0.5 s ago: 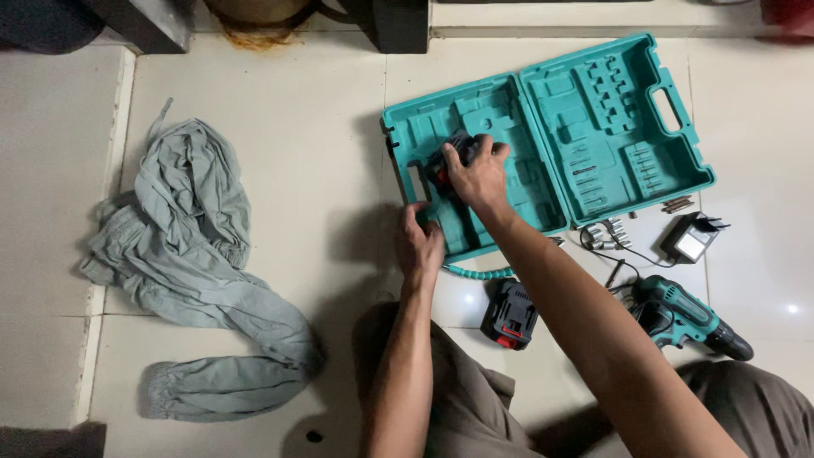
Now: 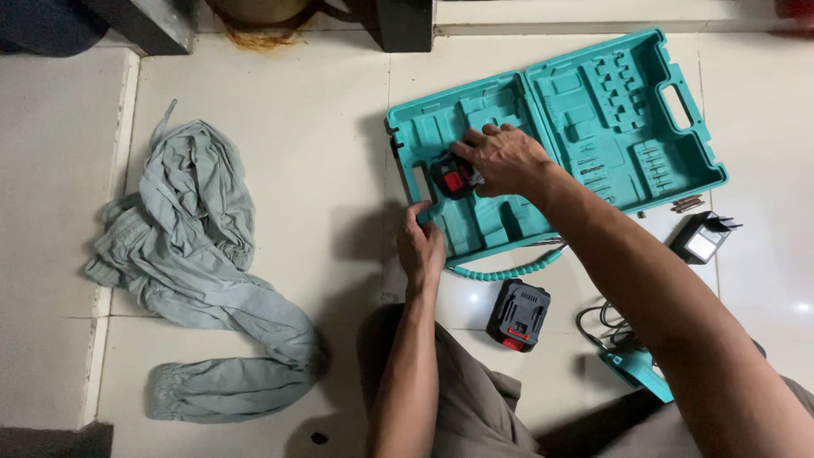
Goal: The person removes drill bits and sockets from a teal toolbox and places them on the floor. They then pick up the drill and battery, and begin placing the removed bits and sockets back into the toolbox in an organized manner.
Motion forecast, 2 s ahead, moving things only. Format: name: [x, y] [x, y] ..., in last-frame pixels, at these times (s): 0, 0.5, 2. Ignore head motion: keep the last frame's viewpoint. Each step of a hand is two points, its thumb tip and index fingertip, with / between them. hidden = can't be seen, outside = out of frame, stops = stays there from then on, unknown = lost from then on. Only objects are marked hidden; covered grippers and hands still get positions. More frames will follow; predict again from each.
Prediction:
right hand: [480, 193]/[455, 145] [467, 193]/[441, 140] [465, 137]/[482, 145]

